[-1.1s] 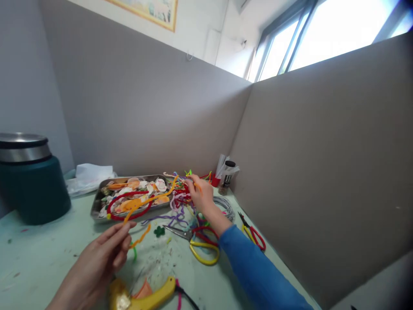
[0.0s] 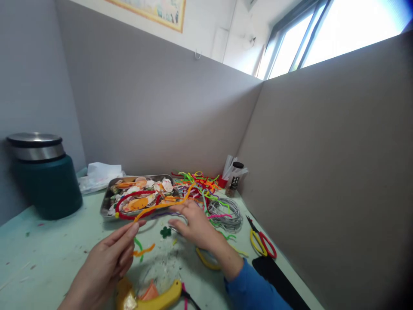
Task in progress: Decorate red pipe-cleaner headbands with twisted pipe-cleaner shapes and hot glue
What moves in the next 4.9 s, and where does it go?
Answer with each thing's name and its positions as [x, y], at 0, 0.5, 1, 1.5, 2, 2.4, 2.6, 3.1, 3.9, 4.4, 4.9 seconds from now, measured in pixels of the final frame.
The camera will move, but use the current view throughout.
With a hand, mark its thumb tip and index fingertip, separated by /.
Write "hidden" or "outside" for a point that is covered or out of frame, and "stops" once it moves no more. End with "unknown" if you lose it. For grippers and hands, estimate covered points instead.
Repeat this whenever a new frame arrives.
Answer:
long orange pipe cleaner: [161, 206] [176, 216] [181, 216] [173, 217] [174, 216] [182, 210] [185, 207] [206, 246] [160, 219] [161, 215] [162, 218]
left hand: [141, 224]/[144, 225] [158, 236]/[163, 243] [157, 239]/[157, 250] [143, 235]/[138, 246] [139, 233]/[132, 246] [146, 239]/[147, 251] [145, 235]/[142, 246] [143, 231]/[145, 234] [146, 235]/[145, 245] [150, 238]/[147, 238] [152, 241]/[151, 246]
right hand: [170, 221]/[170, 208] [176, 212]/[170, 221] [186, 208]/[183, 221] [184, 209]/[181, 211] [187, 207]/[186, 208] [197, 200]/[195, 200] [200, 199]/[199, 199] [190, 211]/[193, 229] [194, 208]/[192, 224] [211, 240]/[211, 240] [255, 235]/[257, 232]

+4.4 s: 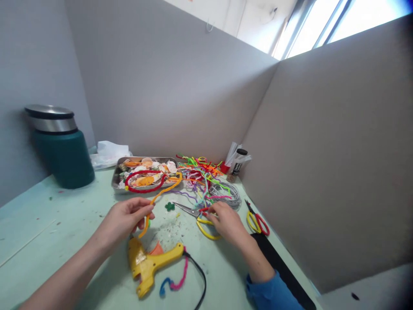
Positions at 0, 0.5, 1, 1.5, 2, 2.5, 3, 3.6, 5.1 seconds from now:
long orange pipe cleaner: [167, 189] [168, 191] [169, 196] [175, 187] [185, 191] [185, 186] [182, 201] stops
short orange pipe-cleaner piece: hidden hidden hidden hidden hidden hidden [148, 233] [155, 210] [157, 201]
red and yellow scissors with short dark blades: [256, 220] [253, 215] [258, 207] [212, 237] [171, 227] [168, 228] [170, 229] [253, 207] [237, 211]
left hand: [158, 206]/[155, 207] [159, 208]/[158, 213] [158, 203]/[156, 210] [158, 202]/[157, 208] [162, 206]/[161, 218] [163, 208]/[162, 220] [165, 209]/[163, 221] [157, 204]/[160, 203] [158, 204]/[157, 213]
right hand: [212, 215]/[211, 215] [252, 215]/[254, 213] [251, 201]/[249, 193] [207, 242]/[198, 220] [166, 234]/[167, 231] [163, 232]/[164, 229] [165, 227]/[167, 233] [256, 211]/[258, 210] [208, 223]/[209, 224]

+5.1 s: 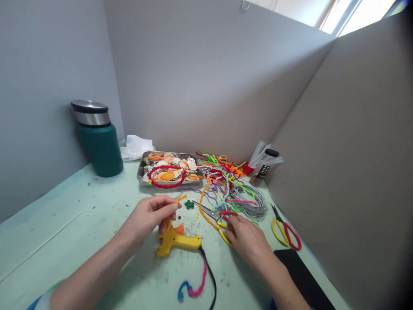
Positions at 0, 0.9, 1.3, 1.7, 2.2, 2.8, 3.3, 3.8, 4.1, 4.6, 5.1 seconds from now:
short orange pipe-cleaner piece: [180, 200] [183, 202] [183, 204] [182, 200] [183, 202] [183, 203] [184, 202] [183, 202] [182, 203] [181, 202] [184, 209]
red and yellow scissors with long silver blades: [221, 220] [262, 238] [301, 241] [238, 222] [216, 235] [215, 236] [215, 235] [215, 236] [216, 237] [227, 218] [237, 214]
light blue pipe cleaner: [227, 189] [227, 189] [247, 221] [220, 222] [227, 200] [227, 200] [227, 200] [227, 200] [227, 200] [227, 200] hidden
left hand: [181, 204]/[179, 212] [184, 205]/[180, 213] [184, 206]/[180, 214] [183, 204]/[180, 212] [184, 205]/[182, 213] [183, 208]/[184, 215] [184, 208]/[182, 219] [183, 208]/[184, 215] [183, 207]/[183, 212] [183, 204]/[181, 213] [185, 211]/[187, 219]
right hand: [230, 229]/[230, 230] [269, 238]/[274, 247] [306, 249]/[301, 245] [265, 221]/[229, 235] [209, 242]/[208, 219] [208, 240]/[208, 217] [207, 241]/[208, 219] [207, 241]/[208, 221] [206, 243]/[208, 222] [230, 222]/[226, 208] [189, 209]/[186, 210]

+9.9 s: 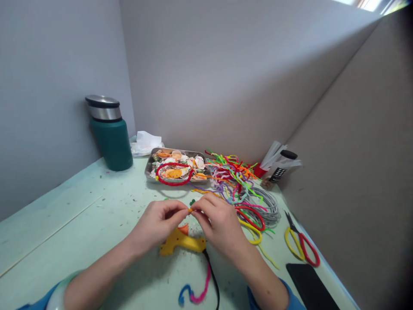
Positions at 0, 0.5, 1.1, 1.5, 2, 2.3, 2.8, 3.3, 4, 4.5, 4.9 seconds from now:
right hand: [195, 211]/[191, 213] [194, 210]/[194, 218] [194, 211]/[189, 210] [195, 213]/[194, 219] [193, 207]/[190, 210] [193, 212]/[190, 212] [193, 207]/[192, 213] [195, 209]/[190, 207] [195, 215]/[196, 219] [198, 203]/[192, 201] [192, 215]/[191, 217]

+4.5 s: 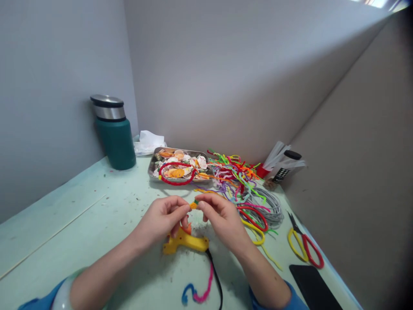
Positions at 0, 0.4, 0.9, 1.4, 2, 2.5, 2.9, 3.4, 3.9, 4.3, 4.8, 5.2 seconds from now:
left hand: [193, 205]/[189, 217] [191, 213]/[192, 221] [197, 210]/[193, 222] [192, 205]/[188, 218] [194, 207]/[191, 218] [197, 208]/[192, 215] [194, 206]/[191, 205] [192, 205]/[191, 208] [191, 205]/[188, 215] [196, 211]/[189, 217] [193, 208]/[189, 213] [190, 207]/[187, 213]
right hand: [201, 203]/[195, 200] [195, 214]/[194, 217] [196, 210]/[196, 215] [199, 202]/[192, 203] [197, 208]/[197, 215] [195, 205]/[196, 211] [194, 206]/[193, 211] [191, 209]/[192, 216] [191, 208]/[193, 212] [190, 208]/[190, 209] [196, 206]/[194, 211] [200, 205]/[197, 209]

